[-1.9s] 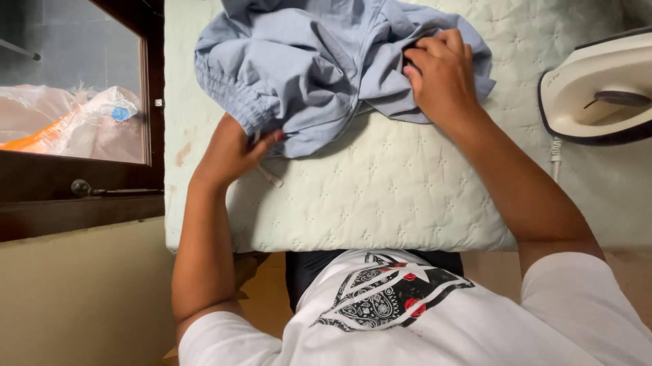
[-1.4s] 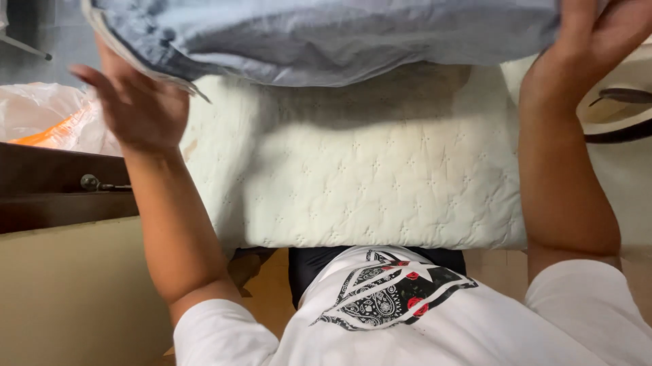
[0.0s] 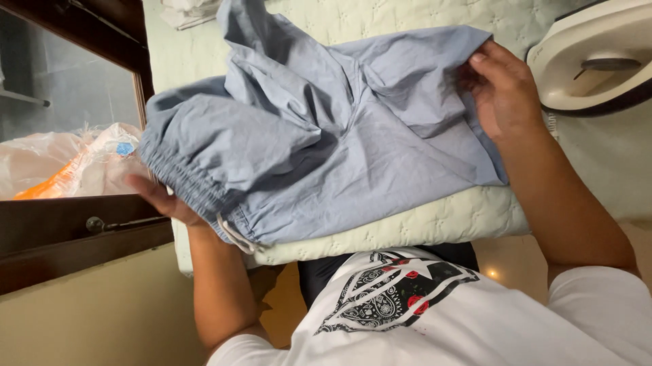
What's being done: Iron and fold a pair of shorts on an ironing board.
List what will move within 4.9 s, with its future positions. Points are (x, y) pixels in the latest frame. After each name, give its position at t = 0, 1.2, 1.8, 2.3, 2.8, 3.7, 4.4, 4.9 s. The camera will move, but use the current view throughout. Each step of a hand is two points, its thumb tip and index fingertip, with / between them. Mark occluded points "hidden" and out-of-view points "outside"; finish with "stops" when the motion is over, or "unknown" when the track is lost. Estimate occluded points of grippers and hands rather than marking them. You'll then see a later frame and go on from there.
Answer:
light blue drawstring shorts: (326, 137) (292, 100) (316, 111) (323, 123) (327, 133) (334, 135) (330, 129) (335, 128)
left hand: (135, 146)/(198, 115) (152, 150)/(199, 129) (217, 195)/(223, 202) (226, 227)/(193, 164) (243, 228)/(219, 177) (206, 167)/(206, 157) (146, 128)/(131, 102) (310, 47)/(320, 31)
right hand: (475, 60)/(466, 38) outside (475, 127)/(486, 106) (541, 123)/(505, 112) (532, 150)/(500, 134) (375, 108)/(367, 73) (412, 39)/(414, 2) (414, 38)/(415, 2)

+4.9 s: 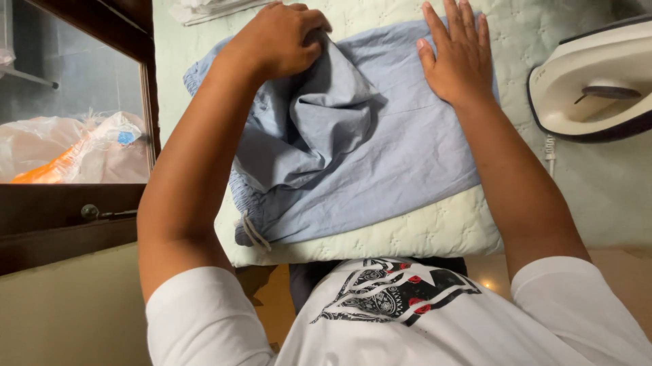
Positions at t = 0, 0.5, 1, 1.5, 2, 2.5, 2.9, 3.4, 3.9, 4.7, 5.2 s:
light blue drawstring shorts: (336, 127) (340, 135) (343, 127) (344, 129) (344, 132) (344, 126) (346, 121) (345, 125) (340, 143) stops
left hand: (316, 44)/(327, 29) (317, 63)/(308, 52) (307, 29)/(305, 18) (272, 71)/(277, 73) (248, 88)/(268, 93) (240, 42)/(241, 40) (252, 45)/(236, 66) (233, 44)/(208, 59) (406, 234)/(409, 171) (385, 198)/(398, 183) (318, 207)/(330, 189)
right hand: (421, 42)/(425, 6) (418, 44)/(428, 0) (401, 49)/(409, 2) (392, 66)/(383, 34) (406, 55)/(415, 15) (390, 70)/(389, 20) (456, 31)/outside (473, 19)/outside (415, 62)/(421, 23) (399, 203)/(397, 152) (511, 155)/(472, 156)

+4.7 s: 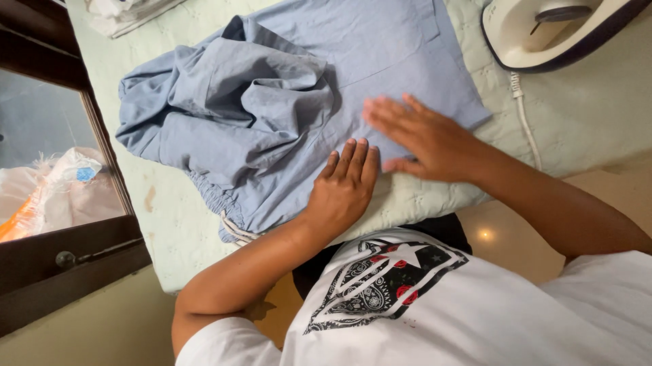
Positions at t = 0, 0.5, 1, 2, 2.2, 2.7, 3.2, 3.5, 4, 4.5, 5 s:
white and purple iron: (555, 25) (555, 25) (555, 25) (555, 25) (555, 25) (555, 25) (555, 25) (555, 25) (555, 25) (555, 25) (535, 35)
left hand: (365, 168)/(374, 150) (299, 192)/(306, 170) (220, 250)/(236, 230) (196, 170)/(204, 177) (176, 181)/(193, 195) (183, 172)/(125, 155) (412, 187)/(400, 133) (385, 181)/(401, 152) (357, 194)/(376, 173) (331, 205)/(352, 182) (401, 201)/(405, 166)
right hand: (379, 169)/(365, 119) (477, 94)/(440, 104) (488, 137)/(456, 111) (356, 174)/(323, 162) (359, 172)/(328, 154) (396, 84)/(390, 36) unknown

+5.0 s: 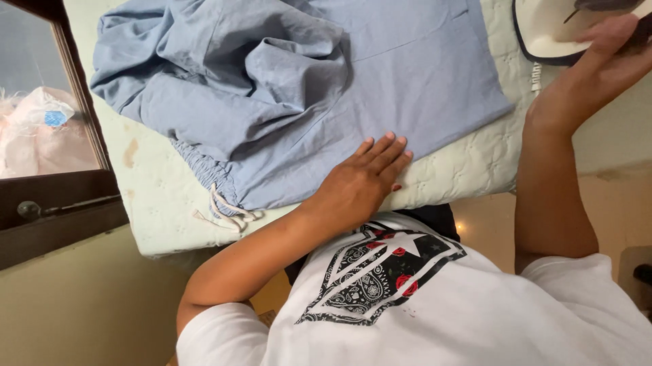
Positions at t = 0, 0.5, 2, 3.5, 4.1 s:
white and purple iron: (570, 25) (447, 52) (378, 15) (436, 33) (427, 79)
left hand: (400, 187)/(410, 151) (386, 214)/(406, 179) (388, 211)/(405, 178) (307, 197)/(315, 182) (165, 172)/(183, 160)
right hand: (634, 24)/(602, 43) (466, 38)/(488, 6) outside (428, 38)/(442, 4) (432, 91)/(435, 63)

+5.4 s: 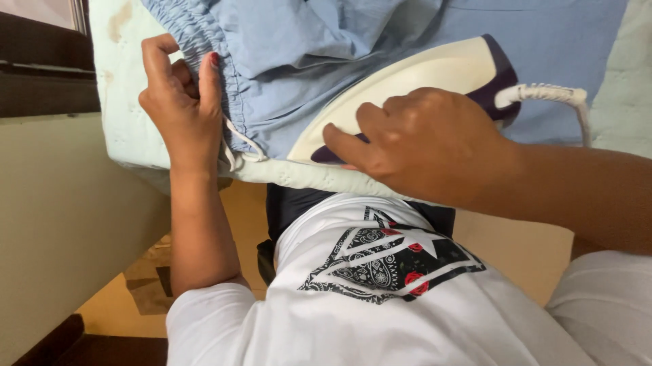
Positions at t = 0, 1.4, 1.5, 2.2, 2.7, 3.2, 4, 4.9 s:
light blue drawstring shorts: (336, 46) (313, 54) (314, 55) (344, 66) (356, 71) (335, 62) (354, 66) (353, 40)
white and purple iron: (407, 102) (433, 80) (402, 89) (521, 106) (558, 111) (424, 100) (525, 101) (455, 114)
left hand: (206, 52)/(184, 58) (194, 54)/(166, 65) (189, 57)/(161, 68) (177, 55)/(153, 58) (231, 96)/(167, 57) (226, 98)/(178, 58) (220, 98)/(180, 50) (227, 102)/(162, 37)
right hand: (393, 123)/(358, 139) (340, 132)/(381, 106) (346, 111)/(351, 120) (469, 148)/(456, 135) (544, 138)/(545, 95) (342, 130)/(359, 112) (449, 142)/(472, 117) (423, 129)/(392, 147)

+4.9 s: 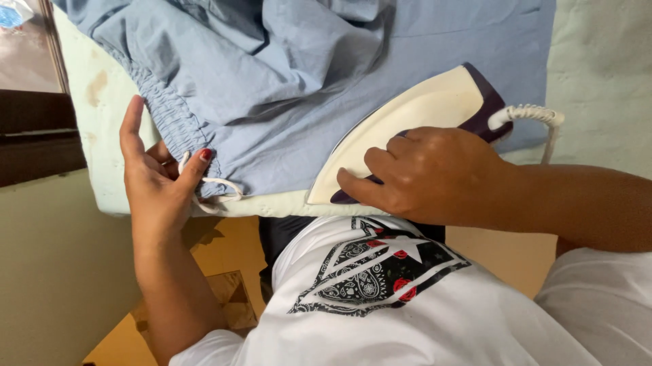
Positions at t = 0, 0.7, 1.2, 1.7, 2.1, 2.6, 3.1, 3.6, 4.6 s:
light blue drawstring shorts: (316, 76) (307, 66) (300, 56) (308, 52) (308, 53) (301, 48) (312, 56) (298, 54) (293, 49)
white and purple iron: (413, 137) (519, 87) outside outside (511, 50) outside (513, 21) (536, 74) (519, 76)
left hand: (204, 150)/(139, 101) (138, 102)/(106, 62) outside outside outside outside outside outside outside
right hand: (386, 154)/(359, 174) (510, 69)/(548, 33) outside outside (499, 26)/outside outside unknown

